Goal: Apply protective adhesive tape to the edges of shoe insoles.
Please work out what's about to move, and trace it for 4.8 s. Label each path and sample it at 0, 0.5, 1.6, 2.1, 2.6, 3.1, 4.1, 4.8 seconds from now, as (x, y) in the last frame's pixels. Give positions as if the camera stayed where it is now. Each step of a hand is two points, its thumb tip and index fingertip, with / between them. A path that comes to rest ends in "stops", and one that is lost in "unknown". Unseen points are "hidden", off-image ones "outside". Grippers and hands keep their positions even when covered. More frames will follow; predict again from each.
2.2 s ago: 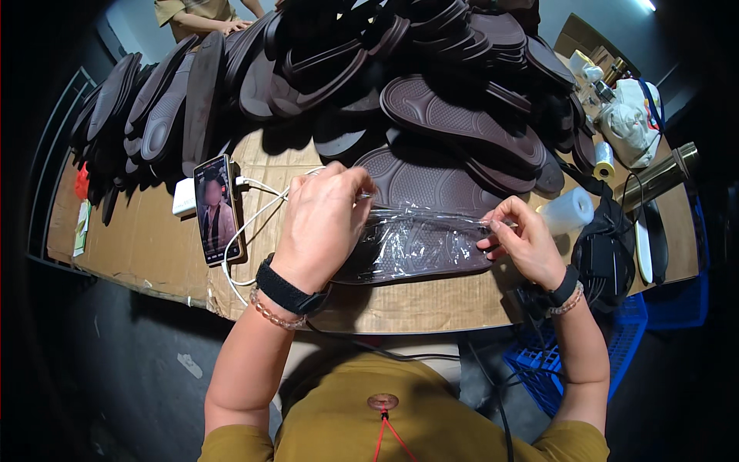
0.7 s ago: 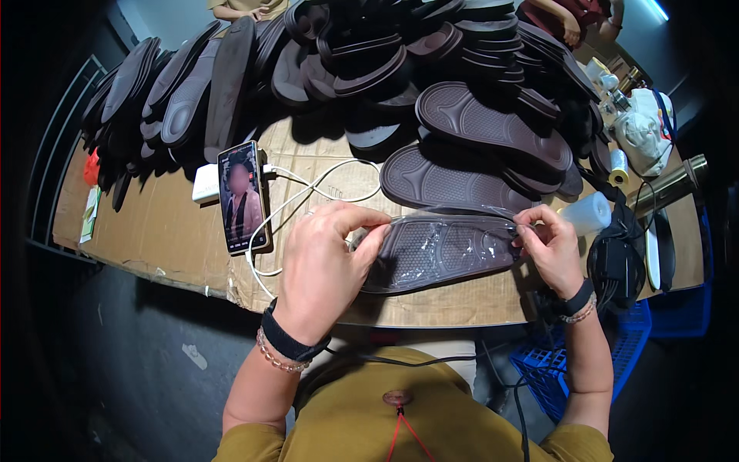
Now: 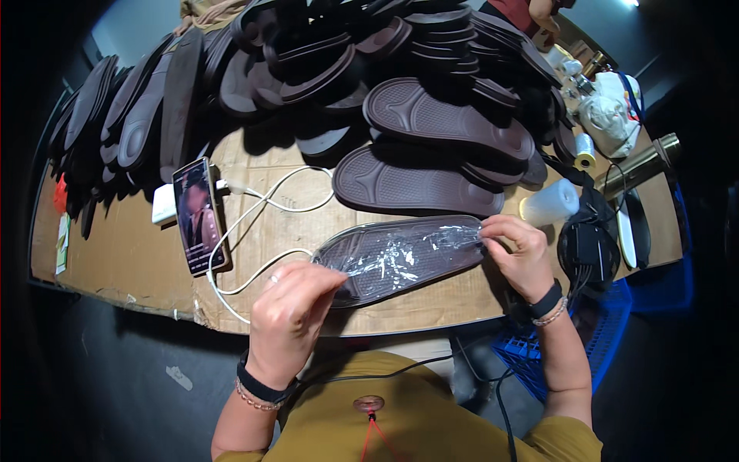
dark brown insole covered in clear film: (402, 256) (398, 258) (410, 253) (397, 246) (392, 275) (389, 288) (423, 296) (434, 284)
left hand: (330, 289)/(339, 277) (331, 300)/(340, 289) (336, 317)/(322, 263) (353, 311)/(332, 246) (317, 319)/(323, 266) (344, 339)/(310, 267) (358, 338)/(338, 277) (371, 324)/(355, 269)
right hand: (488, 240)/(486, 234) (471, 288)/(479, 235) (357, 326)/(342, 265) (436, 260)/(459, 207) (446, 319)/(458, 283) (436, 330)/(454, 279) (386, 361)/(414, 287) (495, 287)/(518, 228)

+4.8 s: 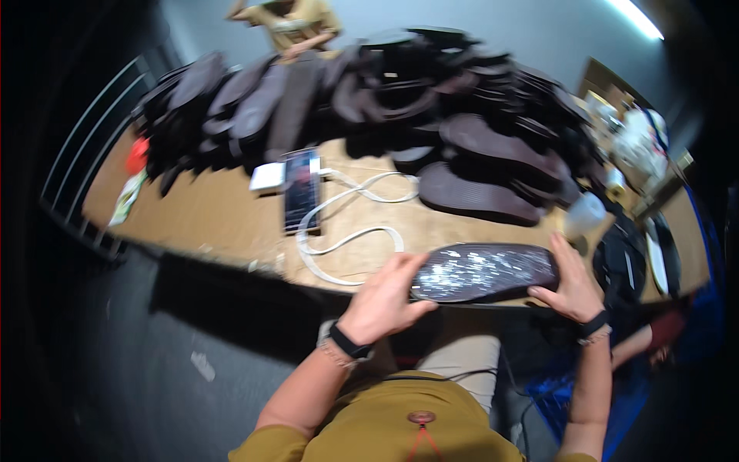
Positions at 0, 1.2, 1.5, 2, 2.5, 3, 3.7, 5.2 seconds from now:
dark brown insole covered in clear film: (485, 273) (231, 204) stops
dark brown textured insole: (497, 141) (497, 141) (511, 152) (445, 249) (443, 251) (451, 252) stops
roll of clear film with yellow tape edge: (583, 216) (583, 216) (583, 216) (583, 216) (577, 219) (482, 315) (487, 280) (470, 302)
left hand: (428, 304)/(423, 254) (286, 304)/(256, 269) (369, 309)/(374, 285) (415, 285)/(426, 267) (400, 277)/(377, 232) (452, 361)/(477, 280) (451, 306)/(448, 265) (453, 298)/(449, 280)
right hand: (534, 289)/(553, 236) (382, 213)/(389, 166) (489, 158)/(491, 142) (452, 293)/(449, 261) (578, 204)/(590, 194) (519, 274)/(485, 285) (519, 272)/(509, 249) (461, 313)/(477, 280)

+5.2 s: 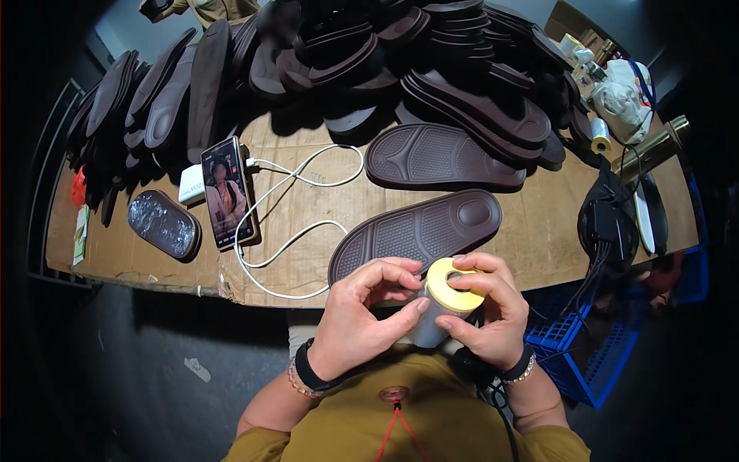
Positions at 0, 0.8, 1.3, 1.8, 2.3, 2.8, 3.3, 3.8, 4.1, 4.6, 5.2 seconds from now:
dark brown textured insole: (416, 237) (416, 237) (416, 237) (416, 237) (416, 237) (416, 237) (416, 237) (429, 243) (420, 260) stops
roll of clear film with yellow tape edge: (443, 303) (444, 307) (443, 311) (441, 317) (446, 327) (461, 339) (470, 337) (484, 319) (495, 330) (475, 328) (479, 327)
left hand: (422, 305)/(415, 283) (414, 307)/(413, 290) (414, 301)/(412, 291) (405, 309)/(411, 298) (409, 303)/(409, 302) (425, 300)/(422, 305) (425, 295)/(422, 300) (419, 244)/(409, 208) (406, 264)/(424, 247) (433, 294)/(448, 263) (438, 287)/(436, 281)
right hand: (434, 320)/(450, 282) (423, 330)/(442, 295) (425, 334)/(441, 299) (430, 332)/(447, 297) (438, 331)/(445, 277) (451, 336)/(441, 293) (464, 319)/(458, 301) (489, 295)/(481, 273) (500, 310)/(495, 282) (476, 308)/(468, 280) (484, 312)/(474, 276)

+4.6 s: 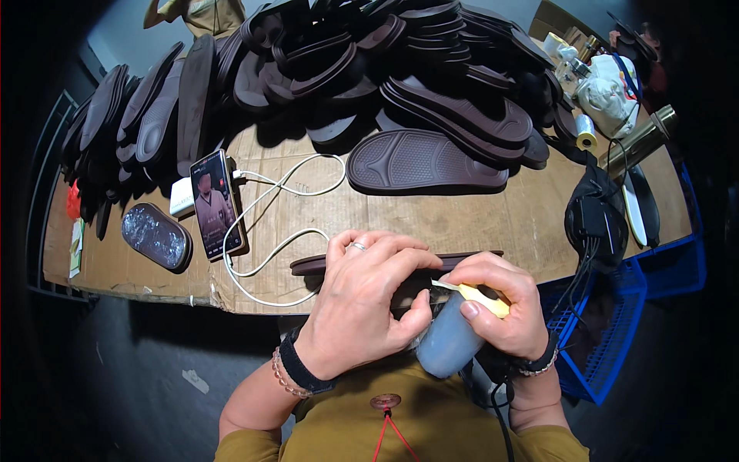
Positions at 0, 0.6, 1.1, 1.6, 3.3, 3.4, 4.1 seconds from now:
dark brown textured insole: (397, 266) (402, 265) (405, 262) (409, 255) stops
roll of clear film with yellow tape edge: (461, 329) (466, 326) (479, 314) (489, 307) (490, 300) stops
left hand: (414, 296)/(427, 265) (419, 289)/(416, 283) (429, 268)/(426, 263) (424, 268)/(418, 265) (426, 276)/(420, 270) stops
right hand: (458, 308)/(448, 281) (467, 312)/(455, 277) (463, 322)/(473, 269) (470, 328)/(474, 268) (466, 311)/(475, 271) stops

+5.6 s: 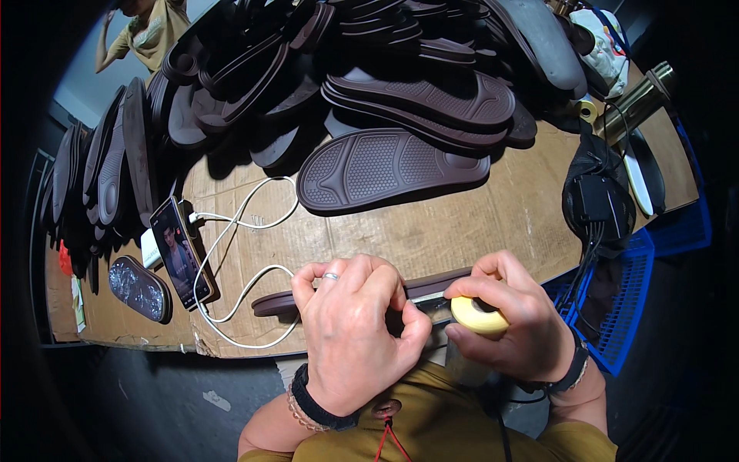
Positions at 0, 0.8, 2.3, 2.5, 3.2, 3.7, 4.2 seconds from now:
roll of clear film with yellow tape edge: (475, 328) (473, 330) (472, 334) (472, 333) (476, 332) (491, 323) (491, 318)
left hand: (398, 307)/(388, 311) (396, 310)/(387, 311) (393, 305)/(385, 299) (387, 305)/(385, 291) (381, 324)/(421, 293) (375, 319)/(417, 292) (362, 306)/(384, 292)
right hand: (448, 336)/(456, 295) (448, 338)/(454, 298) (446, 337)/(454, 298) (448, 335)/(454, 299) (450, 338)/(455, 295) (471, 326)/(480, 275) (477, 324)/(476, 267)

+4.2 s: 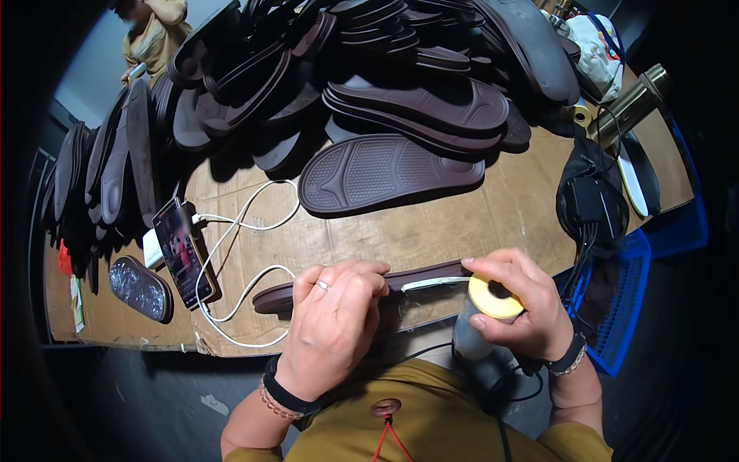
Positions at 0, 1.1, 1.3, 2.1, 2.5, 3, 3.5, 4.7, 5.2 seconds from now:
roll of clear film with yellow tape edge: (486, 314) (477, 310) (479, 309) (481, 309) (483, 311) (501, 320) (514, 313) (520, 333) (518, 320)
left hand: (361, 304)/(382, 289) (386, 304)/(376, 303) (390, 311)/(397, 288) (352, 299)/(379, 271) (382, 307)/(412, 279) (391, 320)/(426, 294) (394, 329)/(428, 301) stops
right hand: (472, 320)/(470, 265) (472, 319)/(474, 264) (473, 319)/(475, 263) (474, 318)/(475, 263) (472, 321)/(473, 267) (480, 330)/(487, 280) (488, 330)/(491, 293) (503, 348)/(492, 320) (502, 331)/(495, 300)

